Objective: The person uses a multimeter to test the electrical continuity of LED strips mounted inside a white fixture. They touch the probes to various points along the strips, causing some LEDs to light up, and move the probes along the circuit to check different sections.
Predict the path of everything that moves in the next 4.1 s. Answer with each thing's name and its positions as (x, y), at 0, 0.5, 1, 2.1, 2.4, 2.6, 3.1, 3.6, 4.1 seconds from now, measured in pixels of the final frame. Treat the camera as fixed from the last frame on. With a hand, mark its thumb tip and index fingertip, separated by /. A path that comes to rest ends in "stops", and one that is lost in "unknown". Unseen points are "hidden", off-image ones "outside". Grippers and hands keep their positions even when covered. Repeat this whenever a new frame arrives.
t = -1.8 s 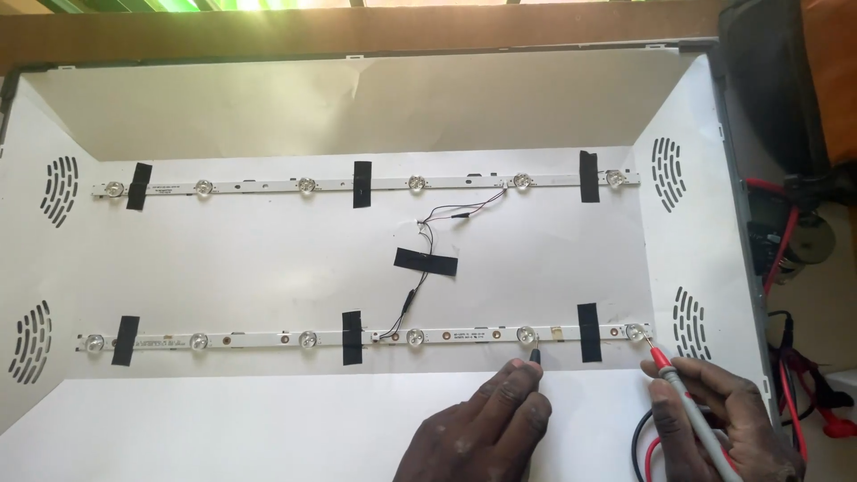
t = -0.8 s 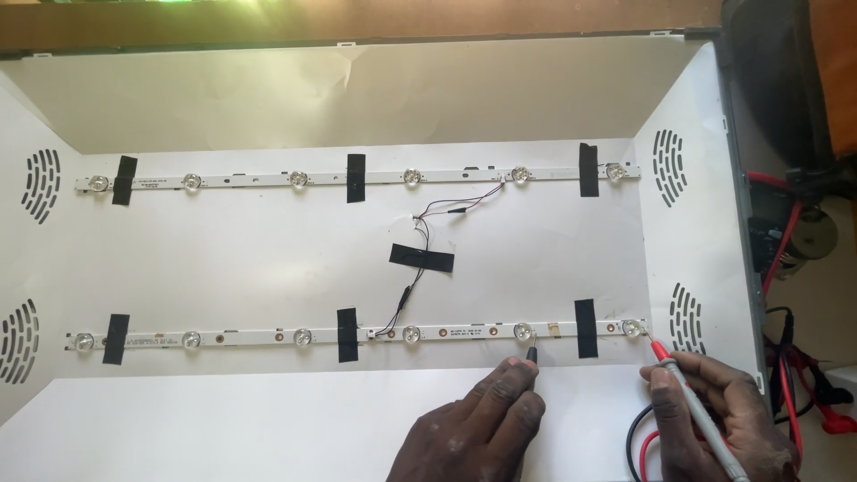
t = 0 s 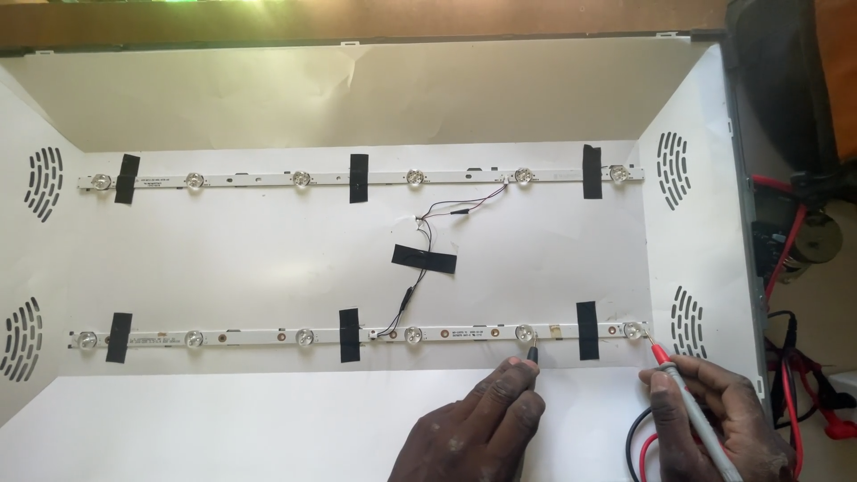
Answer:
red-tipped grey multimeter probe: (691, 403) (690, 402) (690, 404) (689, 408) (688, 411) (688, 413) (621, 431) (585, 419) (580, 420)
black-tipped grey multimeter probe: (532, 357) (531, 358) (532, 358) (528, 381) (526, 385) (526, 387) (501, 387) (365, 449) (364, 451)
left hand: (510, 402)/(532, 408) (504, 404)/(530, 406) (510, 406)/(532, 407) (514, 401)/(527, 411) (508, 403)/(525, 411) (505, 408)/(527, 410) (495, 442)/(508, 433) (361, 436)/(373, 431) (363, 441)/(373, 421)
right hand: (664, 370)/(674, 357) (664, 368)/(674, 356) (665, 368)/(674, 357) (662, 370)/(671, 362) (661, 373)/(670, 363) (660, 373)/(670, 364) (590, 413)/(597, 375) (562, 409)/(562, 366) (557, 406)/(559, 366)

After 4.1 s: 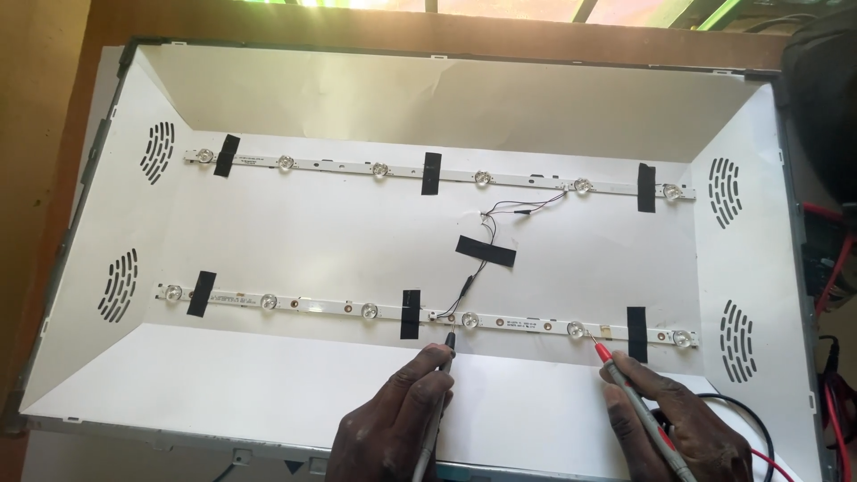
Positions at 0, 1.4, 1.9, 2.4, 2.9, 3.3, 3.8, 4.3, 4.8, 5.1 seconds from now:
red-tipped grey multimeter probe: (639, 406) (637, 402) (634, 404) (636, 407) (634, 405) (637, 405) (521, 395) (514, 393) stops
black-tipped grey multimeter probe: (437, 407) (466, 406) (466, 406) (465, 407) (464, 407) (463, 406) (419, 407) (365, 399) (354, 397) (343, 400)
left hand: (435, 400)/(448, 380) (458, 396)/(476, 386) (452, 394)/(473, 383) (455, 395)/(472, 385) (453, 395)/(472, 385) (452, 397)/(471, 385) (424, 393)/(427, 397) (370, 388)/(378, 381) (356, 384)/(367, 381) (348, 386)/(358, 377)
right hand: (617, 390)/(617, 356) (617, 389)/(618, 354) (614, 392)/(612, 353) (616, 390)/(618, 358) (611, 390)/(615, 353) (617, 388)/(621, 354) (504, 388)/(505, 346) (499, 388)/(497, 347) stops

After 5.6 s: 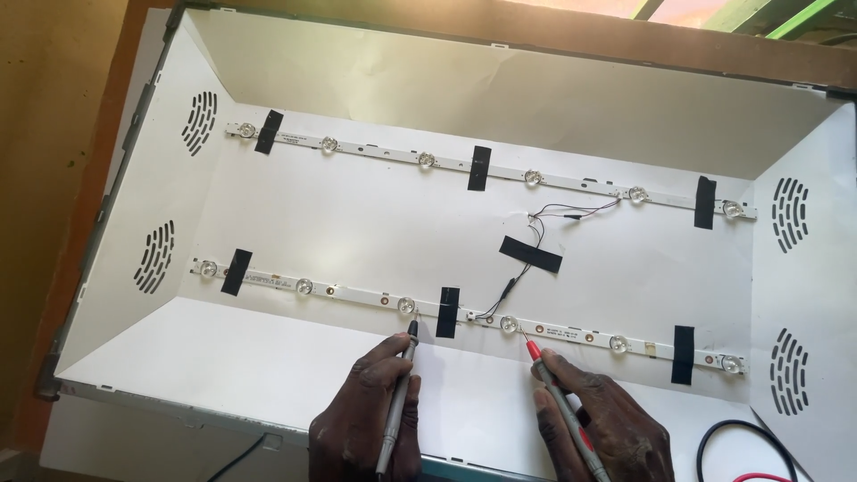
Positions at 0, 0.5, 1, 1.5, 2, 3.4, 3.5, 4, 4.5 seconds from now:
red-tipped grey multimeter probe: (562, 403) (562, 402) (561, 401) (565, 401) (564, 401) (560, 413) (557, 414) (552, 403) (545, 397)
black-tipped grey multimeter probe: (398, 394) (398, 393) (398, 391) (399, 390) (399, 392) (381, 397) (379, 395) (378, 371) (379, 369)
left hand: (401, 373)/(411, 369) (402, 372)/(410, 367) (401, 371)/(408, 364) (403, 372)/(408, 365) (404, 372)/(410, 367) (380, 384)/(388, 378) (381, 380)/(383, 377) (368, 360)/(379, 371) (371, 360)/(382, 368)
right hand: (546, 396)/(545, 351) (548, 394)/(544, 354) (544, 394)/(545, 349) (550, 392)/(548, 350) (549, 392)/(546, 350) (532, 390)/(536, 349) (530, 387)/(533, 353) stops

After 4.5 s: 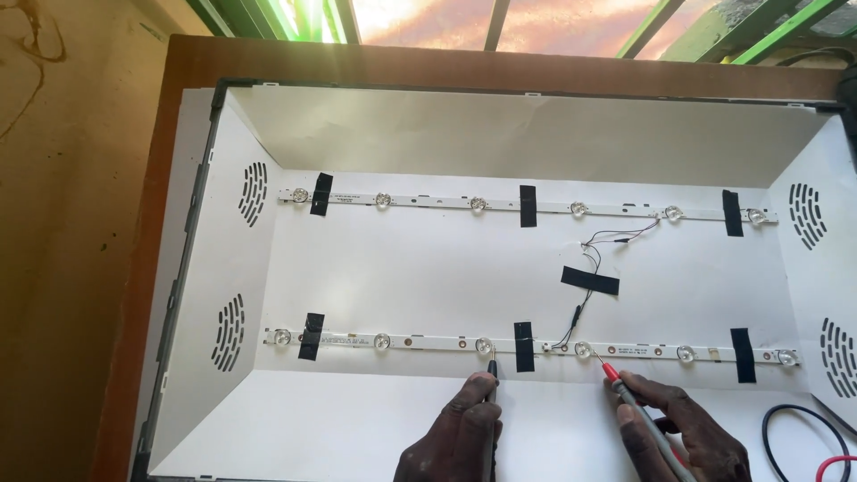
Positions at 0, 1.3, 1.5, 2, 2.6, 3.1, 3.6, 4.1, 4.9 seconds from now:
red-tipped grey multimeter probe: (645, 420) (555, 426) (543, 422) (541, 418) (542, 421) (541, 421) (541, 420) (553, 427) (510, 457)
black-tipped grey multimeter probe: (491, 419) (473, 434) (435, 429) (391, 434) (384, 431) (386, 430) (383, 429) (427, 445) outside
left hand: (479, 410)/(496, 418) (474, 421)/(485, 425) (434, 417)/(448, 412) (391, 420)/(400, 415) (386, 414)/(390, 407) (391, 410)/(393, 404) (389, 413)/(391, 406) (434, 434)/(431, 426) (513, 457)/(523, 464)
right hand: (630, 407)/(623, 376) (537, 422)/(533, 378) (526, 413)/(520, 372) (528, 412)/(519, 370) (528, 410)/(519, 370) (528, 412)/(517, 369) (528, 414)/(520, 371) (535, 420)/(540, 396) (546, 455)/(532, 404)

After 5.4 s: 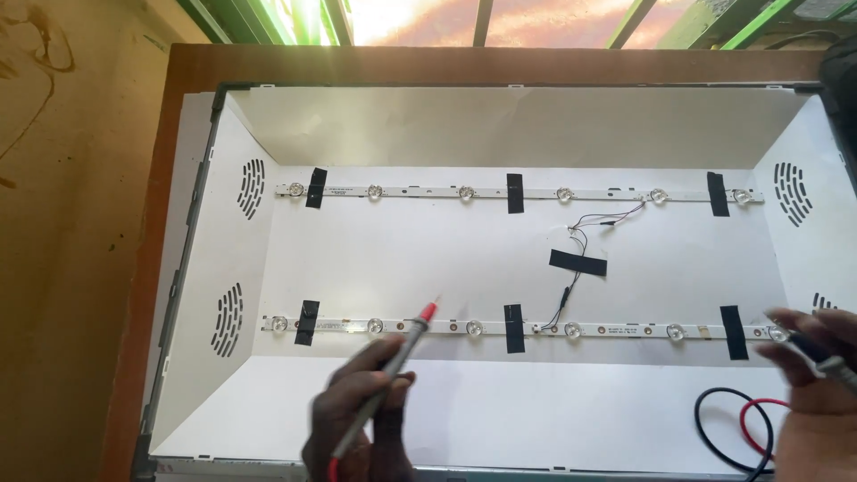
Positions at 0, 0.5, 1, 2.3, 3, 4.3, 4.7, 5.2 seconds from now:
red-tipped grey multimeter probe: (387, 374) (469, 393) (470, 393) (469, 392) (472, 388) (519, 326) stops
black-tipped grey multimeter probe: (828, 364) (646, 397) (650, 400) (650, 399) (650, 398) (604, 397) stops
left hand: (396, 380)/(384, 381) (479, 407)/(483, 384) (470, 404)/(483, 392) (475, 403)/(484, 393) (491, 422)/(486, 391) (533, 374)/(549, 353) stops
right hand: outside/(821, 315) (613, 375)/(609, 344) (617, 370)/(614, 347) (617, 368)/(614, 348) (614, 367)/(608, 342) (584, 380)/(583, 359) stops

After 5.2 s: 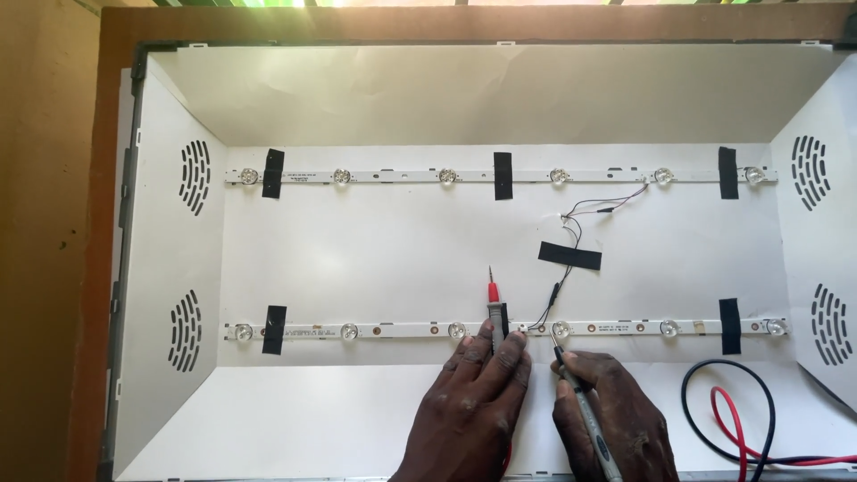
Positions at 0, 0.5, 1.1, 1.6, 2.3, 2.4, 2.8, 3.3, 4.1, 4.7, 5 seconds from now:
red-tipped grey multimeter probe: (497, 327) (498, 328) (498, 328) (498, 329) (500, 328) (501, 329) (546, 372) stops
black-tipped grey multimeter probe: (584, 406) (589, 407) (593, 410) (593, 410) (594, 409) (599, 409) (650, 408) (649, 403) (643, 403) (622, 404) (610, 408)
left hand: (511, 383)/(529, 356) (515, 384)/(529, 357) (514, 387)/(529, 355) (509, 390)/(530, 356) (510, 389)/(532, 354) (507, 386)/(532, 354) (566, 439)/(569, 408) (568, 429)/(575, 419) (565, 418)/(566, 413) (558, 414)/(565, 414) (556, 414)/(565, 414)
right hand: (566, 389)/(568, 364) (569, 387)/(569, 359) (570, 388)/(572, 358) (570, 386)/(573, 355) (572, 387)/(572, 358) (573, 384)/(574, 357) (613, 376)/(606, 350) (612, 372)/(605, 347) (604, 371)/(598, 348) (596, 378)/(594, 347) (588, 379)/(586, 354)

